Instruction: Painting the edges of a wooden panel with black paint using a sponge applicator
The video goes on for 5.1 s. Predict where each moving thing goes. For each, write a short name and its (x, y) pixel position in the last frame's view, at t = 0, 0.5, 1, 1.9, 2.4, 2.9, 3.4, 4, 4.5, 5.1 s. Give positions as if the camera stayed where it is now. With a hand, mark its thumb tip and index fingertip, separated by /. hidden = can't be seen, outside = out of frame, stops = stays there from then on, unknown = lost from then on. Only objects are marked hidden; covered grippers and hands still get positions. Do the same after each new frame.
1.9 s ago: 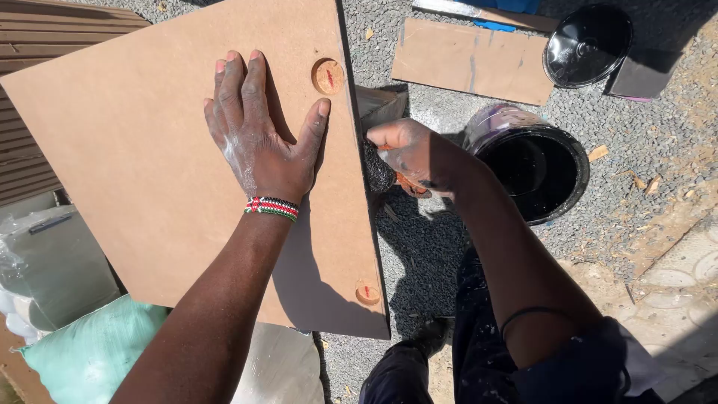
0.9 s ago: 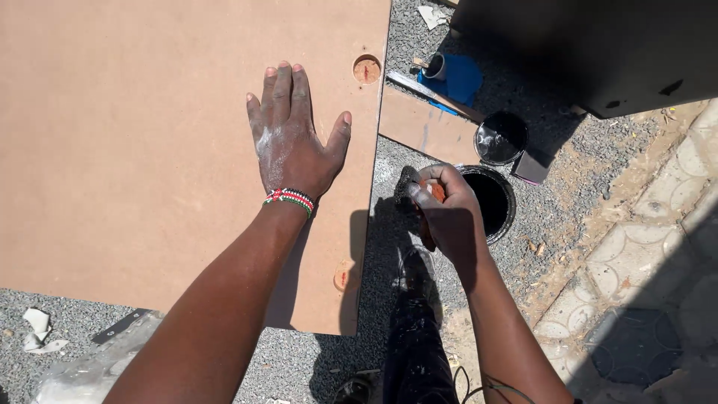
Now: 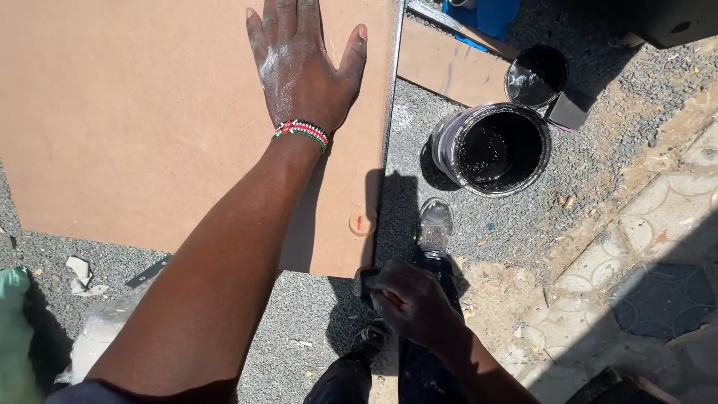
large tan wooden panel: (202, 79) (195, 82) (198, 59) (197, 48) (194, 75) (180, 71) (205, 101) (185, 71) (277, 154) (277, 154)
black and orange sponge applicator: (375, 290) (540, 105) outside outside outside outside (436, 179) (416, 253) (499, 245) (503, 236)
left hand: (363, 28)/outside (360, 35)/outside outside outside outside (376, 17)/outside (359, 109)/(312, 59) (361, 150)/(322, 102) (436, 216)/(433, 195) (440, 205)/(451, 200)
right hand: (373, 291)/(371, 289) (529, 99)/(513, 105) outside outside outside outside (443, 142)/(454, 153) (421, 238)/(399, 226) (509, 237)/(504, 238) (500, 222)/(495, 223)

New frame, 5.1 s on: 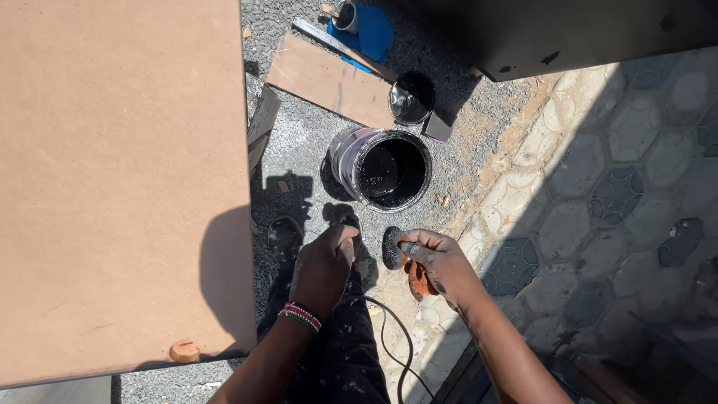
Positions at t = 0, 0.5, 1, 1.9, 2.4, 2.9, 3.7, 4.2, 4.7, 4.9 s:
large tan wooden panel: (95, 168) (95, 168) (95, 168) (95, 168) (95, 168) (95, 168) (28, 212) (3, 226) (46, 230) (47, 219)
black and orange sponge applicator: (402, 256) (382, 168) (381, 170) (387, 185) (394, 193) (376, 207) (331, 328) (280, 312) (248, 340) (235, 291)
left hand: (347, 236)/(355, 228) (355, 219)/(349, 207) (356, 212)/(350, 200) (359, 207)/(349, 193) (369, 215)/(357, 197) (349, 222)/(357, 210) (239, 271)/(213, 213) (226, 260)/(204, 201) (213, 219)/(164, 170) (209, 214)/(154, 159)
right hand: (398, 244)/(394, 244) (391, 161)/(389, 159) (390, 157)/(388, 158) (383, 180)/(387, 178) (392, 190)/(393, 187) (370, 203)/(363, 180) (338, 328)/(317, 309) (284, 313)/(271, 288) (245, 335)/(247, 315) (249, 284)/(244, 271)

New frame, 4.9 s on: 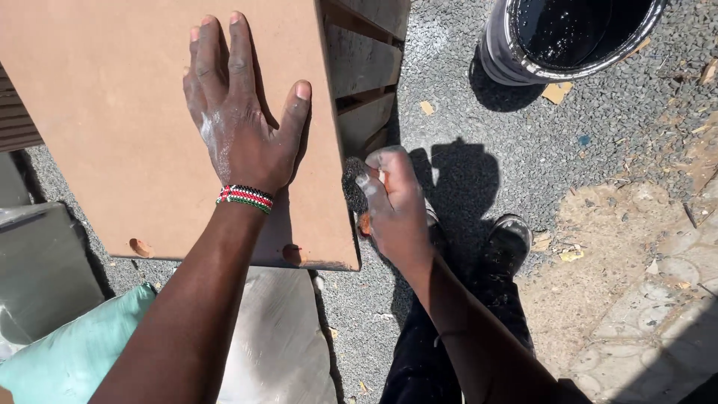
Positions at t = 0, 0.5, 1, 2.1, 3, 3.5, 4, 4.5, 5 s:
large tan wooden panel: (179, 107) (180, 91) (182, 90) (188, 63) (174, 60) (165, 63) (163, 66) (166, 74) (175, 101)
black and orange sponge applicator: (359, 191) (350, 160) (367, 236) (367, 246) (359, 140) (394, 243) (369, 166) (324, 71) (387, 100)
left hand: (305, 84)/(237, 19) (298, 73)/(223, 19) (294, 69)/(221, 16) (297, 66)/(224, 15) (290, 66)/(222, 15) (290, 73)/(220, 20) stops
right hand: (373, 183)/(367, 168) (357, 146)/(362, 137) (392, 238)/(370, 227) (381, 243)/(379, 235) (353, 123)/(352, 133) (397, 232)/(389, 243) (355, 143)/(330, 132) (338, 69)/(332, 62) (388, 94)/(395, 74)

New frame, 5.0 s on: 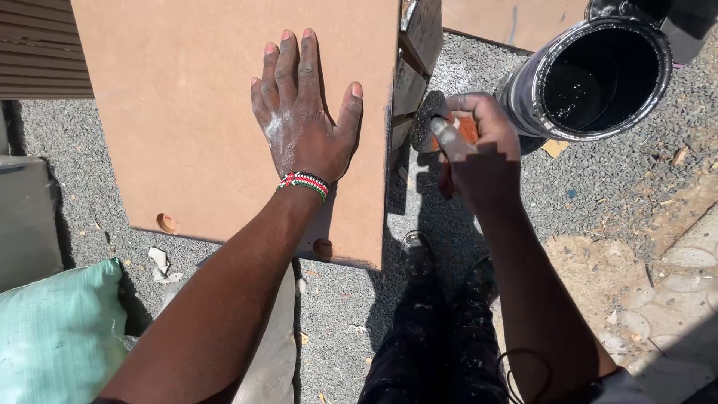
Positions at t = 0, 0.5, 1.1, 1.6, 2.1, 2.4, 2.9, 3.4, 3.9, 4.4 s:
large tan wooden panel: (241, 90) (244, 84) (241, 83) (237, 74) (228, 33) (250, 60) (328, 110) stops
black and orange sponge applicator: (435, 128) (396, 292) (400, 220) (452, 199) (392, 3) (432, 27) (589, 79) (581, 88) (580, 95) (584, 118)
left hand: (357, 87)/(309, 34) (356, 84)/(309, 31) (353, 88)/(307, 35) (356, 89)/(308, 35) (362, 88)/(311, 33) (386, 115)/(336, 48) (520, 125)/(524, 95) (527, 129)/(532, 143) (525, 123)/(523, 120) (544, 120)/(528, 105)
right hand: (439, 123)/(446, 108) (390, 289)/(397, 296) (406, 213)/(384, 216) (452, 191)/(438, 183) (395, 1)/(387, 0) (439, 11)/(434, 12) (610, 65)/(608, 67) (584, 95)/(594, 83) (589, 76)/(589, 79) (567, 113)/(558, 106)

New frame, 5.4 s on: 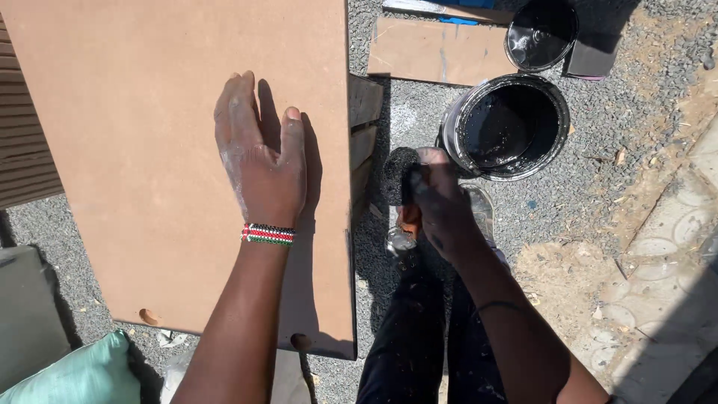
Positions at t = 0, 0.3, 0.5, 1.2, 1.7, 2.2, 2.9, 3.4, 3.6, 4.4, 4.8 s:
large tan wooden panel: (196, 146) (179, 132) (186, 122) (189, 117) (200, 111) (204, 117) (202, 106) (197, 125) (198, 139) (196, 132) (188, 135)
black and orange sponge applicator: (402, 184) (365, 270) (350, 152) (361, 283) (351, 276) (345, 125) (360, 251) (366, 148) (371, 246) (385, 249) (356, 201)
left hand: (288, 110)/(248, 74) (290, 101)/(224, 72) (299, 103)/(226, 69) (303, 108)/(232, 74) (301, 106)/(233, 75) (303, 106)/(231, 73) (304, 103)/(234, 70) (328, 113)/(256, 67) (322, 105)/(252, 66) (312, 105)/(245, 72) (310, 108)/(243, 77)
right hand: (412, 176)/(409, 162) (368, 255)/(370, 250) (359, 138)/(361, 132) (363, 274)/(372, 277) (356, 276)/(361, 272) (344, 112)/(332, 99) (357, 240)/(353, 221) (363, 136)/(330, 130) (377, 238)/(388, 233) (381, 246)/(380, 239) (365, 193)/(368, 191)

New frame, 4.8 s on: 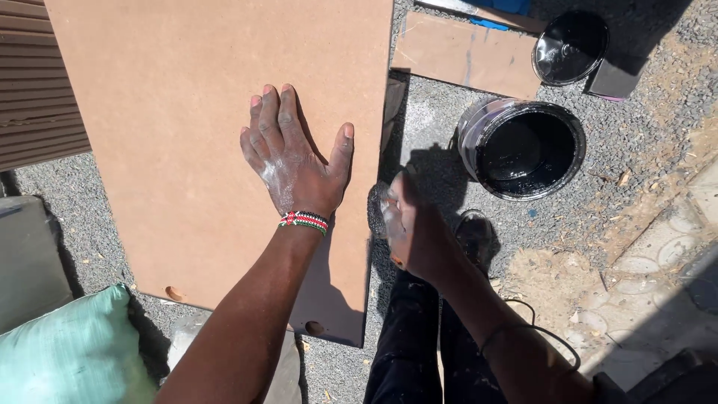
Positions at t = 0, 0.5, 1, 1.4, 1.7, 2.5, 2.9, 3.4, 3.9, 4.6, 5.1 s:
large tan wooden panel: (230, 140) (232, 140) (233, 159) (277, 166) (277, 166) (277, 166) (277, 166) (277, 166) (256, 109) (251, 86) (257, 88)
black and orange sponge applicator: (381, 217) (377, 135) (457, 226) (516, 152) (515, 146) (505, 176) (512, 174) (521, 129) (398, 145) (392, 51) (394, 99)
left hand: (348, 127)/(288, 90) (323, 124)/(287, 88) (315, 124)/(287, 89) (423, 158)/(433, 139) (472, 196)/(467, 182) (478, 184)/(472, 169) (469, 178)/(466, 165) (485, 156)/(495, 140) (310, 67)/(250, 51) (343, 75)/(270, 35) (346, 78)/(279, 30)
right hand: (390, 209)/(394, 209) (398, 134)/(403, 146) (457, 226)/(458, 216) (527, 153)/(526, 148) (518, 152)/(527, 144) (499, 169)/(496, 164) (517, 162)/(510, 162) (523, 124)/(514, 105) (404, 146)/(410, 139) (398, 39)/(396, 30) (403, 86)/(392, 73)

